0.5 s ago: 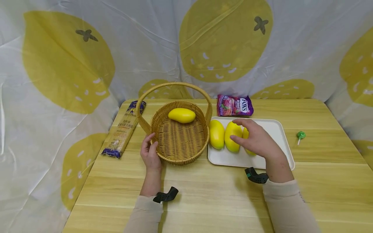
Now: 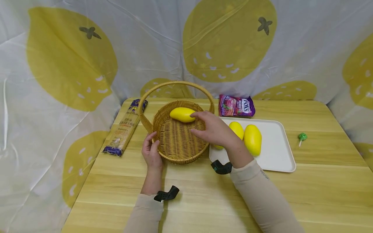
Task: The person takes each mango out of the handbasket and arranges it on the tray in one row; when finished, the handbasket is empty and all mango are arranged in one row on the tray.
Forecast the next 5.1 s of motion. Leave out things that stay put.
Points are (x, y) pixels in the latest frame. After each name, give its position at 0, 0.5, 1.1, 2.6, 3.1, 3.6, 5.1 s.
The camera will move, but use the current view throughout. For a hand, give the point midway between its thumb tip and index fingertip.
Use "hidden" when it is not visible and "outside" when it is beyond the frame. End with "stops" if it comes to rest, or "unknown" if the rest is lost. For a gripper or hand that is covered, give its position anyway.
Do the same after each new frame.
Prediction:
yellow mango: (183, 115) (182, 113) (182, 114) (181, 115) (179, 112) (178, 112) (205, 140)
right hand: (187, 124) (169, 108) (172, 112) (174, 114) (172, 111) (173, 111) (201, 136)

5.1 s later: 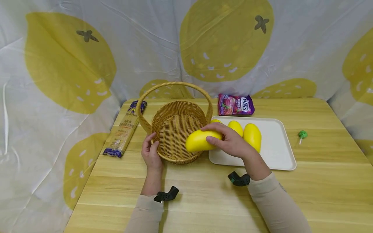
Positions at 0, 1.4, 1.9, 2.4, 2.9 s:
yellow mango: (203, 140) (265, 127) (274, 132) (273, 139) hidden
right hand: (200, 136) (265, 112) (274, 118) (273, 125) unknown

